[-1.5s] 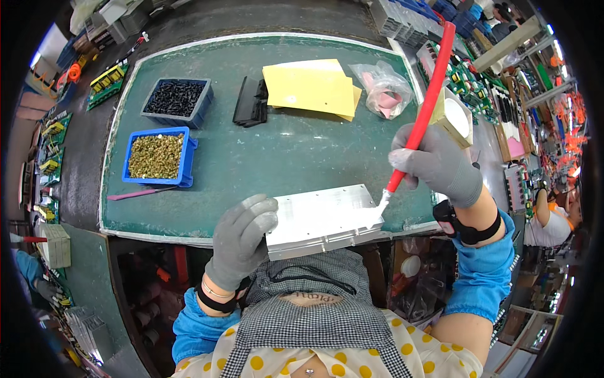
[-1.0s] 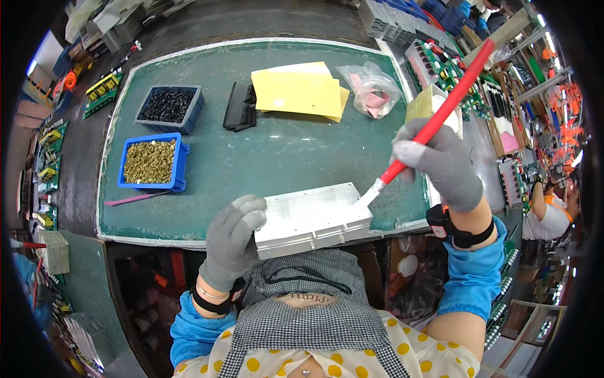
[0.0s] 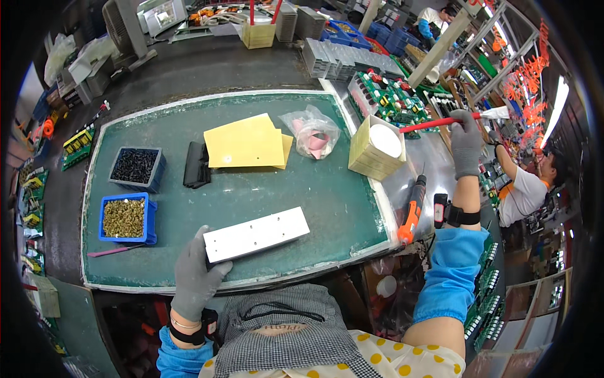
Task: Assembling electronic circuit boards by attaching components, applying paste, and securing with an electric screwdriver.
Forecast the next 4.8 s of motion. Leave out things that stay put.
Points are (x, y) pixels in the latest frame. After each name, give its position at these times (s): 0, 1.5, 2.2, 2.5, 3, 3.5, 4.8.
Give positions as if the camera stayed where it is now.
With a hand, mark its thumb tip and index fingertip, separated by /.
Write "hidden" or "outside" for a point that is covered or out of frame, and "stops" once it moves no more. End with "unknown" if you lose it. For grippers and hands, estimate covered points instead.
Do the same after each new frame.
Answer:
red-handled brush: (444, 121) (413, 114) stops
pink insulating strip: hidden (344, 200) (278, 285) (274, 283) (268, 279) (269, 248) (264, 243)
left hand: (226, 266)/(205, 228) (213, 287)/(163, 242) (283, 307)/(280, 302) (255, 305)/(257, 299) (240, 296)/(234, 290) (235, 258)/(229, 265) (233, 252)/(214, 250)
right hand: (456, 123)/(453, 114) (364, 191)/(356, 143) (284, 292)/(274, 236) (303, 262)/(303, 219) (295, 266)/(302, 234) (297, 236)/(312, 216) (294, 230)/(317, 198)

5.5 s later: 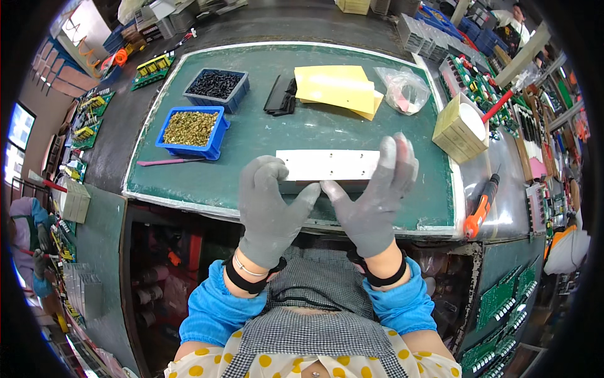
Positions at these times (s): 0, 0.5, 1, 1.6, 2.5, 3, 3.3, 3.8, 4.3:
pink insulating strip: hidden hidden (403, 104) (450, 151) (376, 242) (369, 240) (383, 250) (410, 274) (408, 259)
left hand: (308, 188)/(285, 173) (301, 184)/(284, 174) (270, 196)/(246, 168) (278, 208)/(259, 171) (375, 256)/(367, 252) (340, 253)/(338, 249) (325, 255)/(325, 250) (414, 287)/(405, 269) (368, 272)/(363, 269)
right hand: (322, 182)/(384, 140) (423, 167)/(457, 150) (405, 108)/(404, 96) (471, 139)/(458, 124) (380, 243)/(378, 232) (408, 221)/(403, 225) (418, 227)/(413, 227) (429, 265)/(426, 260) (452, 246)/(448, 245)

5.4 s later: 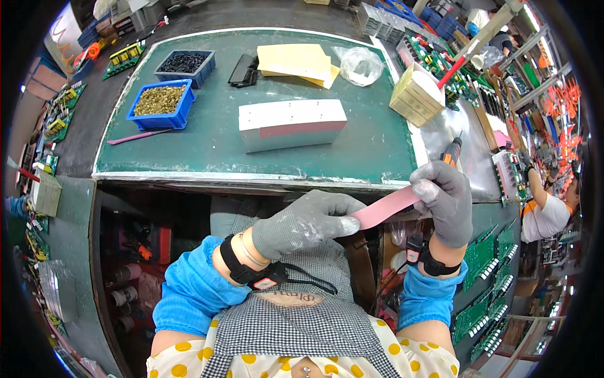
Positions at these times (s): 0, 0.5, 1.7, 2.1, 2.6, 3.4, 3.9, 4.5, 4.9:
left hand: (362, 223)/(365, 221) (360, 223)/(365, 217) (355, 222)/(358, 220) (354, 220)/(358, 217) (353, 224)/(356, 222) (352, 224)/(353, 221) (344, 230)/(353, 221) (352, 224)/(357, 219) (354, 228)/(356, 223)
right hand: (417, 184)/(414, 185) (410, 189)/(408, 188) (408, 186)/(405, 184) (404, 186)/(402, 185) (403, 183)/(400, 180) (399, 185)/(397, 184) (404, 181)/(402, 180) (403, 187)/(401, 183) (401, 187)/(400, 184)

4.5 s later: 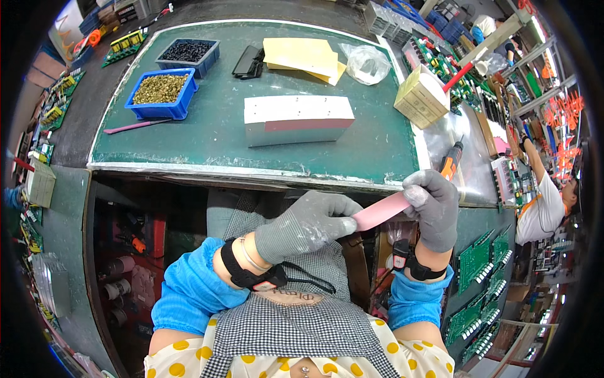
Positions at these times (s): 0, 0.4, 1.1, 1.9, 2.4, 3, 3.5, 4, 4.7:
pink insulating strip: (380, 211) (382, 210) (380, 208) (380, 207) (419, 216) (404, 195) (395, 191) (391, 192) (375, 195)
left hand: (356, 224)/(360, 219) (357, 228)/(359, 223) (357, 227)/(355, 226) (348, 226)/(346, 223) (362, 194)/(363, 180) (383, 204)/(379, 216) (370, 204)/(366, 213) (371, 204)/(371, 210) (339, 193)/(336, 186)
right hand: (407, 189)/(405, 185) (406, 189)/(404, 186) (402, 186)/(401, 183) (412, 185)/(412, 180) (451, 201)/(448, 194) (432, 176)/(427, 171) (422, 173)/(419, 169) (417, 171)/(415, 169) (411, 221)/(414, 209)

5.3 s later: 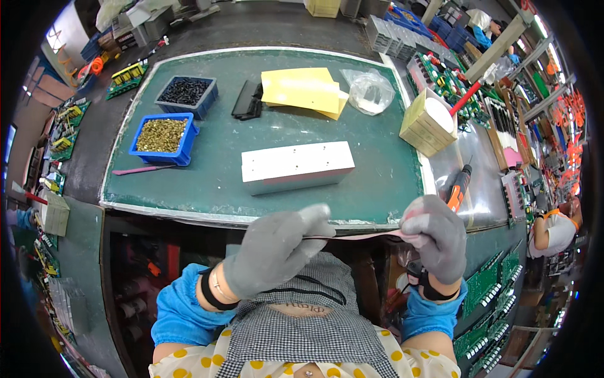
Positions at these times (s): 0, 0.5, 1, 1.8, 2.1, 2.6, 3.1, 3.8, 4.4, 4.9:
pink insulating strip: (363, 236) (308, 128) (309, 147) hidden hidden hidden hidden hidden hidden hidden
left hand: (317, 241)/(328, 220) (265, 135)/(271, 126) (270, 147)/(276, 144) (264, 160)/(266, 144) (267, 172)/(270, 155) (264, 168)/(267, 155) (264, 167)/(267, 156) (268, 167)/(276, 151) (266, 167)/(275, 152) (249, 205)/(234, 169)
right hand: (400, 237)/(406, 227) (346, 125)/(342, 117) (344, 143)/(336, 140) (349, 153)/(334, 121) (348, 156)/(335, 124) (348, 157)/(338, 127) (349, 154)/(339, 130) (312, 151)/(298, 127) (360, 153)/(354, 131) (349, 189)/(364, 148)

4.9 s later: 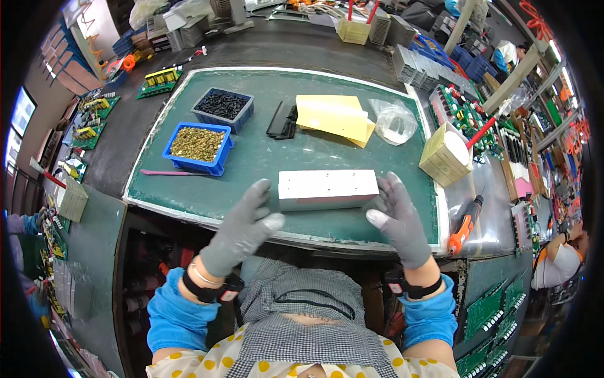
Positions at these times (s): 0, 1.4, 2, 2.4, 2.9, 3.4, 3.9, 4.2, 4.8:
green circuit board with yellow transformers: (160, 82) (160, 82) (146, 85) (138, 123) (131, 150) (145, 147) (134, 153) (216, 201) (209, 208)
left hand: (279, 219)/(266, 185) (173, 43)/(181, 48) (184, 41)/(180, 43) (78, 128)/(90, 128) (100, 171)/(94, 162) (133, 164)/(127, 162) (112, 186)/(104, 163) (190, 217)/(187, 190) (203, 216)/(200, 186)
right hand: (372, 213)/(387, 176) (409, 226)/(420, 214) (407, 228)/(418, 220) (407, 219)/(418, 211) (404, 219)/(413, 211) (401, 232)/(410, 223) (412, 228)/(415, 217) (392, 246)/(393, 234) (225, 206)/(224, 187)

